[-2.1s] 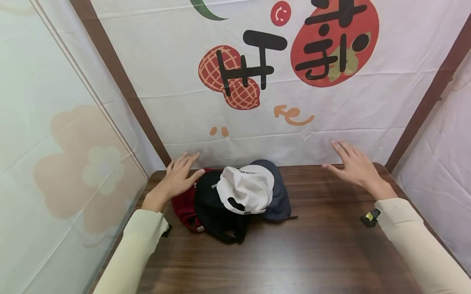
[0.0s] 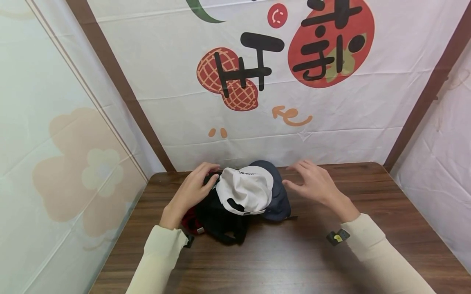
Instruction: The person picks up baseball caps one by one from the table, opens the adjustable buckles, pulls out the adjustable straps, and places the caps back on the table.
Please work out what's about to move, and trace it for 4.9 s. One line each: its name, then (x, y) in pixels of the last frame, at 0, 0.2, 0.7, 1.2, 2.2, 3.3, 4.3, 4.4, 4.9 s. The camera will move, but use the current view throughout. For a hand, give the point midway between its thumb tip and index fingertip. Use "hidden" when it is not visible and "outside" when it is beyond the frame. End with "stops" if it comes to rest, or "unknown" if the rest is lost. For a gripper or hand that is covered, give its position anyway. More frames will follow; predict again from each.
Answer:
white baseball cap: (245, 190) (245, 190) (245, 190) (245, 190) (246, 190) (247, 186) (253, 188) (254, 187) (259, 186)
left hand: (210, 172) (212, 172) (216, 172) (220, 173) (224, 174) (227, 168) (233, 169) (233, 168) (237, 167)
right hand: (275, 177) (271, 179) (261, 185) (256, 191) (255, 194) (257, 185) (270, 181) (271, 180) (276, 178)

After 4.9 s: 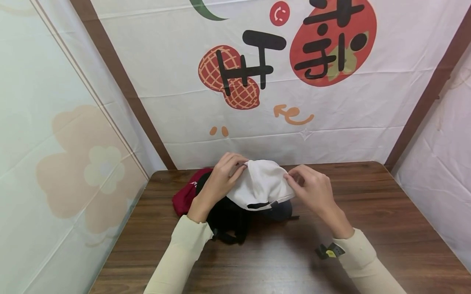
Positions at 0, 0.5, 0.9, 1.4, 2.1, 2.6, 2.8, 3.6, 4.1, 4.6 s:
white baseball cap: (261, 185) (263, 183) (266, 183) (269, 184) (274, 188) (278, 191) (277, 192) (278, 195) (284, 193) (287, 195)
left hand: (239, 165) (239, 163) (240, 161) (242, 161) (245, 163) (248, 167) (248, 168) (249, 174) (256, 187) (257, 203)
right hand: (278, 176) (281, 174) (285, 173) (290, 171) (297, 173) (301, 175) (299, 175) (293, 179) (297, 175) (298, 175)

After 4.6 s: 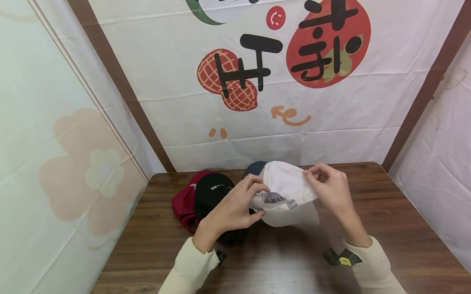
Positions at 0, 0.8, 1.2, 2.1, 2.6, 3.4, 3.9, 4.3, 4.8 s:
white baseball cap: (286, 194) (286, 194) (284, 194) (276, 219) (276, 217) (278, 219) (277, 220) stops
left hand: (257, 202) (250, 188) (247, 183) (249, 183) (252, 181) (268, 184) stops
right hand: (296, 175) (296, 172) (286, 183) (288, 186) (285, 185) (283, 183) (281, 182) (277, 185) (274, 186)

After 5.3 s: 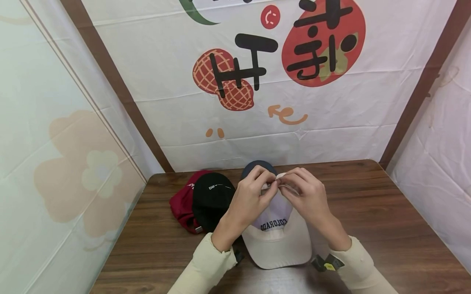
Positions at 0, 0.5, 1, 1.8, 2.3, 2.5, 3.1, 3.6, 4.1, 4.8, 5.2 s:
white baseball cap: (276, 223) (275, 229) (275, 230) (275, 230) (276, 230) (276, 230) (276, 231) (276, 233) stops
left hand: (267, 183) (266, 184) (265, 183) (257, 177) (257, 175) (259, 177) (263, 187) stops

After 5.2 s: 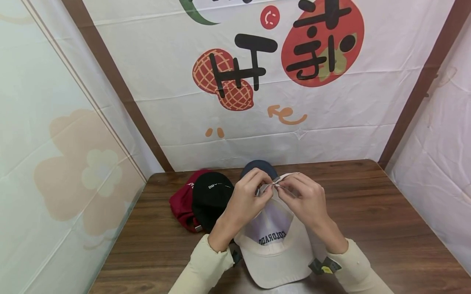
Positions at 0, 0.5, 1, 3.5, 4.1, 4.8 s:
left hand: (261, 185) (259, 184) (257, 185) (253, 183) (251, 182) (247, 180)
right hand: (270, 186) (272, 186) (274, 187) (277, 186) (277, 186) (282, 183)

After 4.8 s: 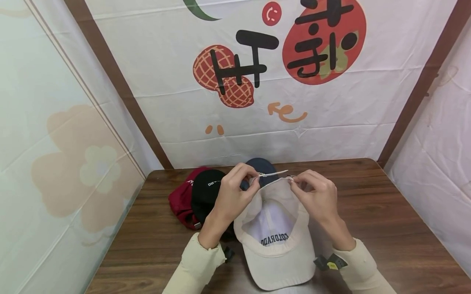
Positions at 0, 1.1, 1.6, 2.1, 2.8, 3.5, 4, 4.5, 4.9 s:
white baseball cap: (274, 234) (274, 234) (275, 231) (275, 235) (276, 234) (278, 236) (275, 236) (270, 235) (265, 228)
right hand: (283, 181) (284, 178) (282, 176) (282, 179) (280, 180) (279, 182) (278, 185) (276, 188) (274, 193)

